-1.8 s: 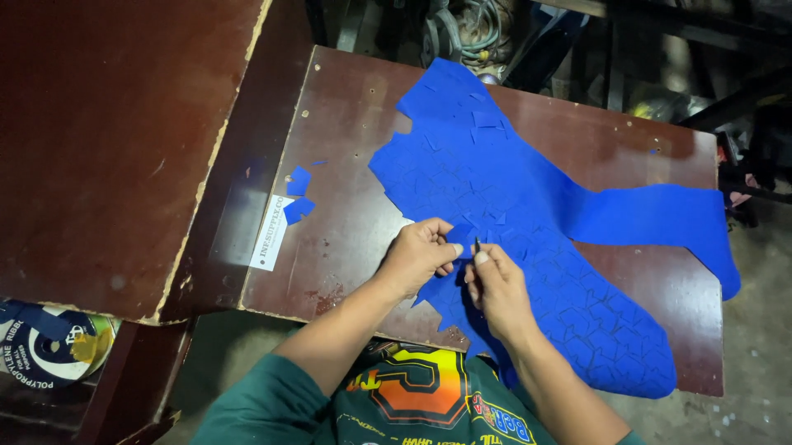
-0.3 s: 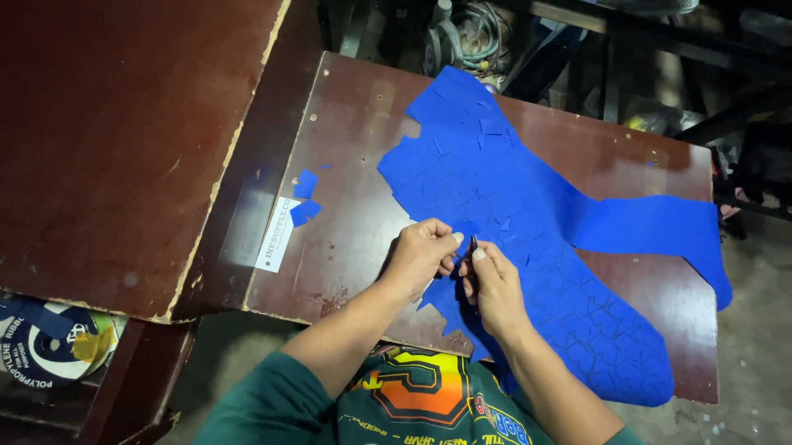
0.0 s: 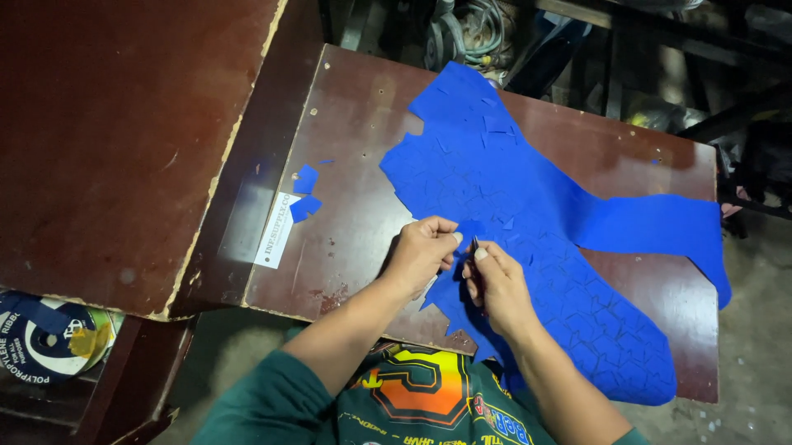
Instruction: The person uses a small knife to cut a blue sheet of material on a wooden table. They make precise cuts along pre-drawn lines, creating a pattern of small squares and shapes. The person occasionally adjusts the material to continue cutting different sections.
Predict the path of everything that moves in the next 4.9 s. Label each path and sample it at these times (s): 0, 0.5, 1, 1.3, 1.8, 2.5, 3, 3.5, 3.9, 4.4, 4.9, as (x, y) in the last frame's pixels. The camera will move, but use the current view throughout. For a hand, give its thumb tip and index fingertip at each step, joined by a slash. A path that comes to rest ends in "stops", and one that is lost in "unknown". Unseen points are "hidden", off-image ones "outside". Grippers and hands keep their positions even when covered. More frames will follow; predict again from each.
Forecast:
right hand: (480, 253)/(463, 252) (484, 264)/(467, 266) (483, 266)/(467, 267) (482, 264)/(466, 267) (482, 265)/(465, 267) (482, 265)/(466, 268) (482, 265)/(466, 267) (481, 266)/(467, 267) (485, 267)/(468, 265) (479, 257)/(460, 261) (478, 260)/(460, 261)

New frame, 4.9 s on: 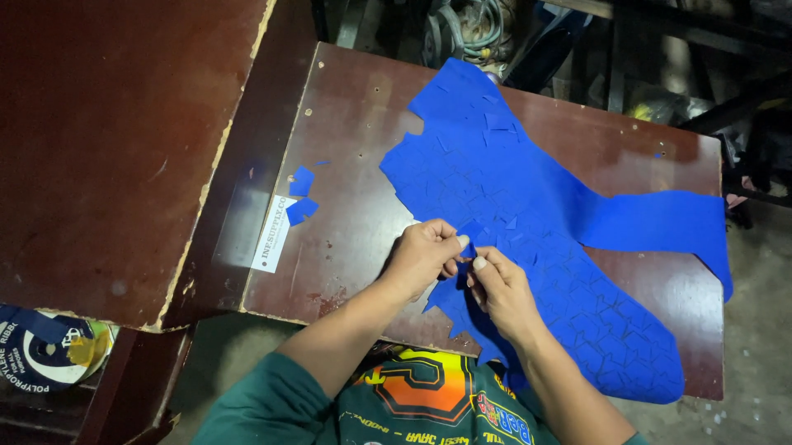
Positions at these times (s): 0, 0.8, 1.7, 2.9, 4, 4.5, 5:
small red-handled cutter: (474, 260) (474, 260) (496, 255) (476, 259) stops
right hand: (478, 261)/(460, 262) (478, 261)/(460, 264) (477, 262)/(481, 250) (483, 259)/(465, 256) (479, 258)/(461, 260) (480, 256)/(463, 257) (483, 255)/(467, 253)

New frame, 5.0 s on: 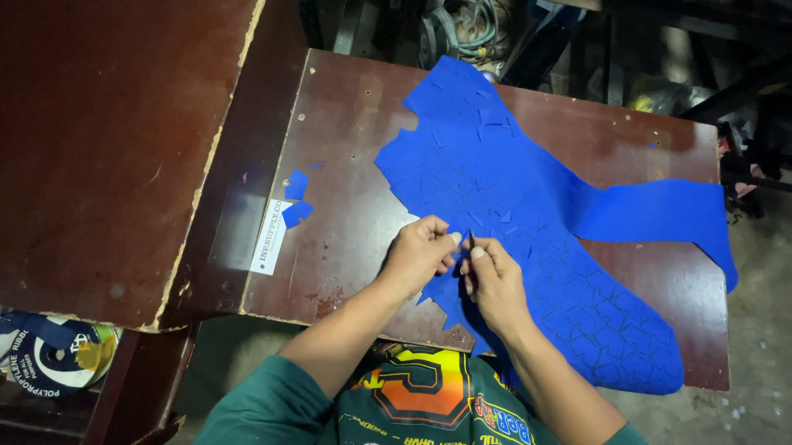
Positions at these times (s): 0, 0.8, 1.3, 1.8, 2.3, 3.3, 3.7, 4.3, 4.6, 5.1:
small red-handled cutter: (471, 251) (484, 264) (481, 268) (473, 260) (472, 255) stops
left hand: (456, 242)/(457, 243) (451, 237)/(458, 229) (452, 239)/(461, 228) (456, 235)/(449, 230) (458, 237)/(452, 234) (460, 241)/(454, 237) stops
right hand: (477, 251)/(460, 249) (486, 260)/(468, 251) (483, 261)/(465, 253) (477, 262)/(460, 265) (476, 259)/(463, 262) (477, 257)/(464, 260) (478, 258)/(465, 261) (478, 258)/(467, 264) (478, 257)/(469, 267) (479, 258)/(471, 269)

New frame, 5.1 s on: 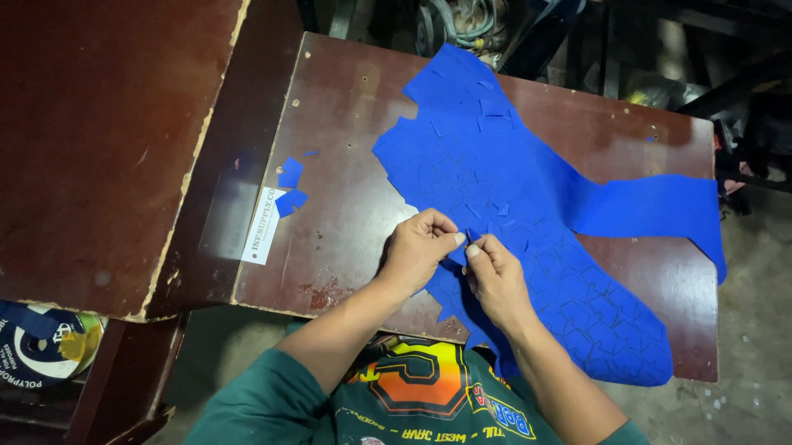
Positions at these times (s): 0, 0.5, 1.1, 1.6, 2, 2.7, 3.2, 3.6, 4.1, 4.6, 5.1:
large blue sheet: (531, 210) (531, 212) (534, 222) (534, 222) (532, 214) (537, 208) (540, 211) (536, 198) (536, 196) (538, 193) (546, 190)
small red-handled cutter: (469, 245) (483, 240) (482, 259) (483, 257) (489, 257) (507, 207) (512, 214) (506, 214) (528, 219) (524, 218) (520, 285)
small blue cut-out piece: hidden (454, 243) (400, 225) (305, 181) (298, 188) stops
left hand: (457, 238)/(454, 233) (452, 232)/(451, 226) (395, 216)/(397, 203) (293, 179)/(297, 171) (436, 263)/(434, 244) (437, 246)/(423, 239) (444, 249)/(429, 245) (439, 244)/(411, 234) (455, 257)/(438, 251) (450, 258)/(428, 246) (465, 244)/(452, 244)
right hand: (475, 250)/(468, 261) (486, 242)/(472, 244) (484, 246)/(469, 239) (485, 244)/(468, 235) (494, 237)/(487, 208) (508, 213)/(512, 182) (509, 222)/(522, 195) (503, 223)/(513, 196) (521, 229)/(530, 195) (523, 230)/(531, 207) (528, 266)/(506, 244)

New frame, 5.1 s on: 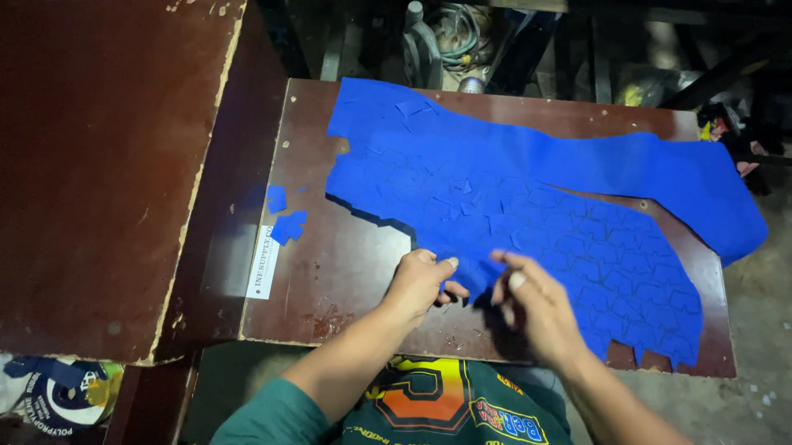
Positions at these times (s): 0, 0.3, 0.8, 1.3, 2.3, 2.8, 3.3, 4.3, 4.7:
large blue sheet: (530, 200) (541, 195) (545, 198) (552, 196) stops
small red-handled cutter: (510, 297) (489, 310) (501, 295) (511, 289) (511, 288) (511, 288) (512, 288) (518, 288) (555, 319)
left hand: (456, 261)/(446, 262) (476, 260)/(452, 263) (494, 260)/(472, 261) (508, 254)/(496, 266) (507, 259)/(499, 272) (507, 259)/(500, 275) (506, 261)/(498, 276) (507, 264)/(498, 283) (504, 265)/(491, 265)
right hand: (516, 278)/(493, 258) (491, 301)/(473, 299) (501, 286)/(492, 298) (513, 289)/(496, 290) (513, 288)/(498, 290) (512, 288)/(498, 289) (514, 290)/(500, 291) (519, 282)/(500, 301) (552, 301)/(534, 293)

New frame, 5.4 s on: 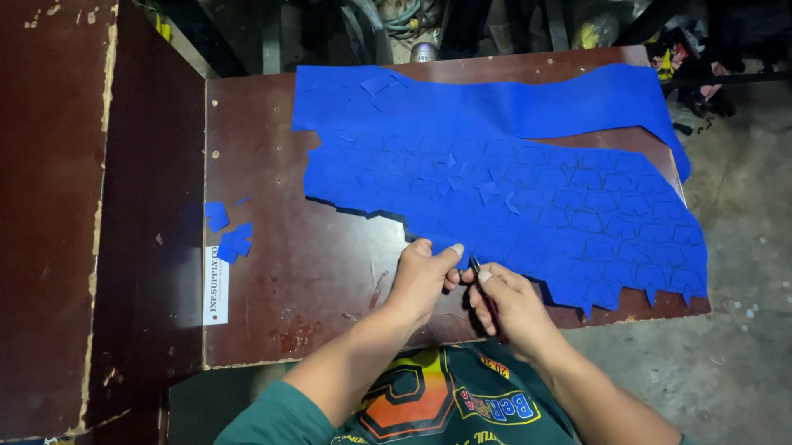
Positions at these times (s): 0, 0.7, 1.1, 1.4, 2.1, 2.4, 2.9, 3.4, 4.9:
large blue sheet: (506, 169) (504, 168) (506, 168) (507, 167) (508, 168) (509, 169) (508, 169) (507, 169) (482, 189)
small red-handled cutter: (484, 290) (476, 276) (474, 276) (474, 275) (475, 273) (476, 272) (475, 272) (475, 273) (444, 268)
left hand: (460, 248)/(453, 259) (460, 247)/(452, 260) (460, 250)/(454, 265) (461, 249)/(453, 263) (463, 252)/(455, 269) (464, 253)/(454, 271) (465, 255)/(455, 274) (464, 257)/(457, 279) (402, 232)/(396, 222)
right hand: (480, 274)/(463, 279) (472, 269)/(457, 277) (473, 267)/(462, 287) (473, 267)/(463, 285) (474, 265)/(463, 285) (475, 263)/(463, 280) (473, 260)/(462, 276) (472, 261)/(462, 277) (432, 245)/(421, 256)

